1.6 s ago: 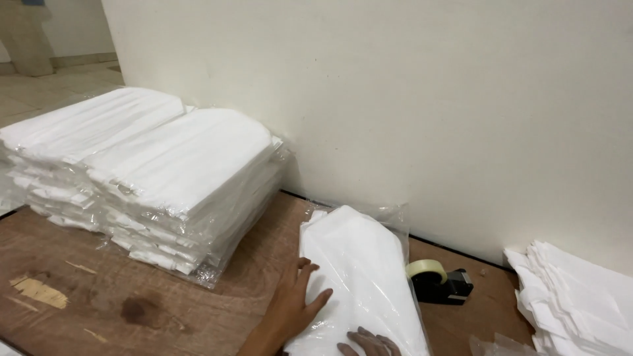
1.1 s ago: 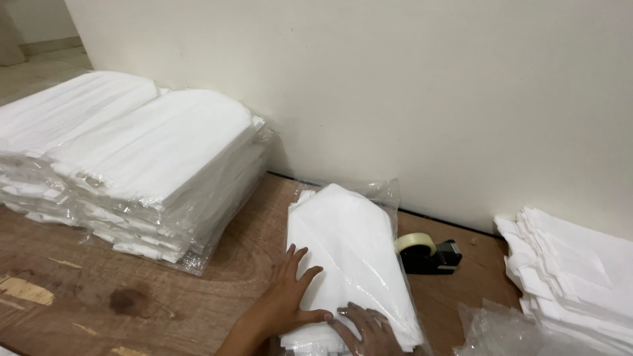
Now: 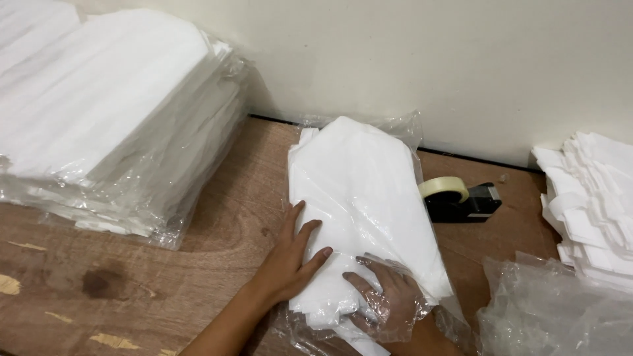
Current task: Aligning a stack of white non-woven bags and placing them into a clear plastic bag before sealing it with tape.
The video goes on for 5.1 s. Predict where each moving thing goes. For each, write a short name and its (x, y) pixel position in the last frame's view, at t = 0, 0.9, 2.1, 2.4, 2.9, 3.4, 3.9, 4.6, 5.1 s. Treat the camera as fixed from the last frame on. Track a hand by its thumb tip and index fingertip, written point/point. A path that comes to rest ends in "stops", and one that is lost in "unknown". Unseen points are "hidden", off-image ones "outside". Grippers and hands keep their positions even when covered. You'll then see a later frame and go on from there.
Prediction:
stack of white non-woven bags in a clear plastic bag: (362, 220) (349, 204) (356, 212) (358, 209) (357, 210) (351, 210) (355, 208) (356, 213) (356, 217)
left hand: (329, 251)/(321, 224) (348, 290)/(355, 285) (340, 245)/(326, 253) (342, 255)/(333, 257) (341, 260)/(333, 260) (338, 264)/(332, 259) (342, 268)/(337, 263) (341, 319)/(340, 277) (322, 350)/(334, 254)
right hand: (345, 311)/(345, 272) (343, 296)/(348, 270) (351, 316)/(348, 268) (356, 316)/(348, 273) (375, 351)/(358, 289) outside/(401, 306) (401, 326)/(382, 308) (372, 309)/(384, 303) (365, 300)/(372, 293)

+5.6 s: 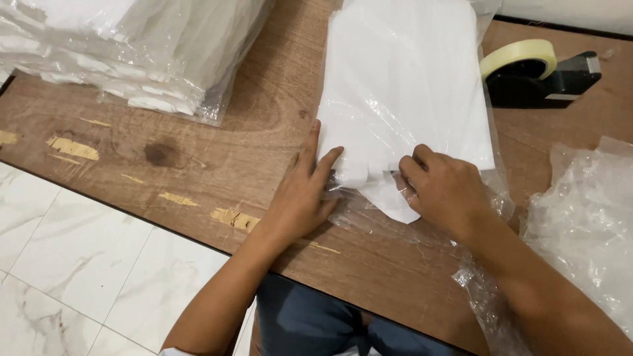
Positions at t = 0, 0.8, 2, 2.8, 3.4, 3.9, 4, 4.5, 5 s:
left hand: (338, 196)/(342, 147) (331, 185)/(315, 152) (312, 171)/(324, 142) (312, 173)/(324, 153) (315, 178)/(327, 162) (318, 183)/(322, 154) (321, 189)/(325, 150) (409, 273)/(420, 255) (435, 249)/(423, 194)
right hand: (401, 180)/(410, 175) (449, 210)/(442, 138) (457, 191)/(465, 138) (465, 188)/(462, 152) (463, 188)/(459, 165) (457, 201)/(458, 142) (452, 205)/(446, 146) (477, 189)/(481, 165) (474, 179)/(478, 176)

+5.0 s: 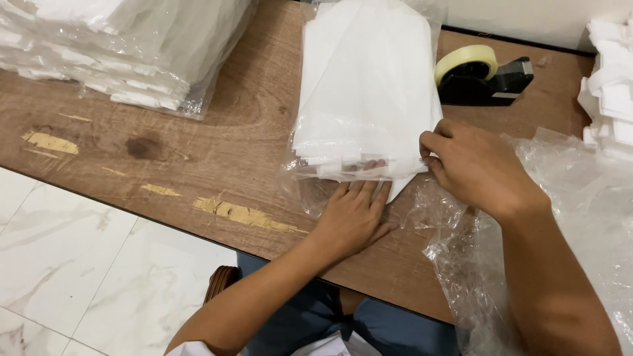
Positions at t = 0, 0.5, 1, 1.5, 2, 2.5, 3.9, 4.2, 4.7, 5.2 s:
left hand: (399, 226)/(388, 177) (370, 211)/(359, 185) (344, 204)/(334, 192) (353, 213)/(350, 189) (338, 197)/(334, 195) (336, 194)/(322, 179) (335, 192)/(320, 163) (331, 202)/(321, 165) (347, 207)/(319, 166) (349, 205)/(318, 164)
right hand: (428, 159)/(432, 157) (425, 163)/(429, 165) (413, 166)/(418, 164) (394, 198)/(392, 189) (396, 207)/(398, 200) (400, 191)/(402, 162) (409, 175)/(419, 158) (406, 177)/(418, 158) (356, 213)/(352, 191) (355, 197)/(348, 200)

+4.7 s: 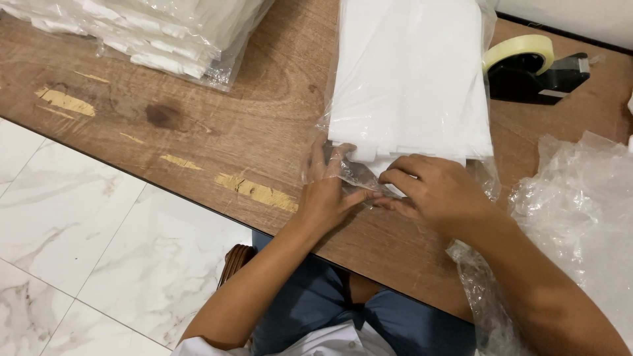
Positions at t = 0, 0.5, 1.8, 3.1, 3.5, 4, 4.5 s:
left hand: (379, 197)/(353, 151) (383, 195)/(353, 149) (371, 210)/(361, 178) (392, 213)/(398, 192) (394, 222)/(404, 200) (431, 236)/(430, 219) (493, 208)/(490, 192)
right hand: (389, 204)/(386, 180) (390, 187)/(382, 190) (442, 185)/(437, 159) (468, 198)/(471, 152) (510, 169)/(505, 154) (538, 171)/(531, 147) (535, 174)/(533, 170)

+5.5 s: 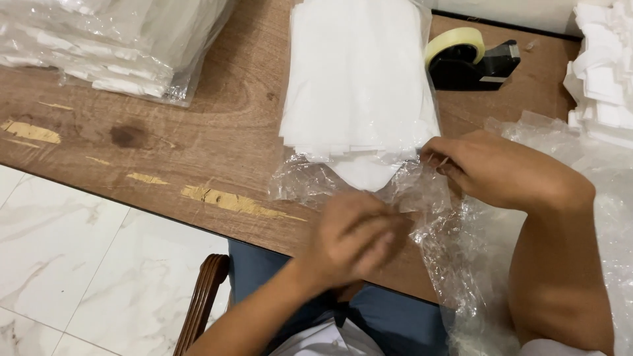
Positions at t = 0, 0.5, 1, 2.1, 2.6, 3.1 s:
stack of white non-woven bags in a clear plastic bag: (358, 77) (357, 78) (356, 79) (350, 77) (334, 89) (340, 77)
left hand: (396, 234)/(394, 222) (331, 212)/(332, 186) (333, 192)/(337, 186) (303, 174)/(307, 171) (293, 170)/(305, 168) (298, 127)/(297, 137)
right hand: (445, 170)/(428, 172) (389, 234)/(363, 193) (384, 215)/(371, 187) (394, 164)/(374, 152) (398, 166)/(390, 170) (428, 162)/(407, 145)

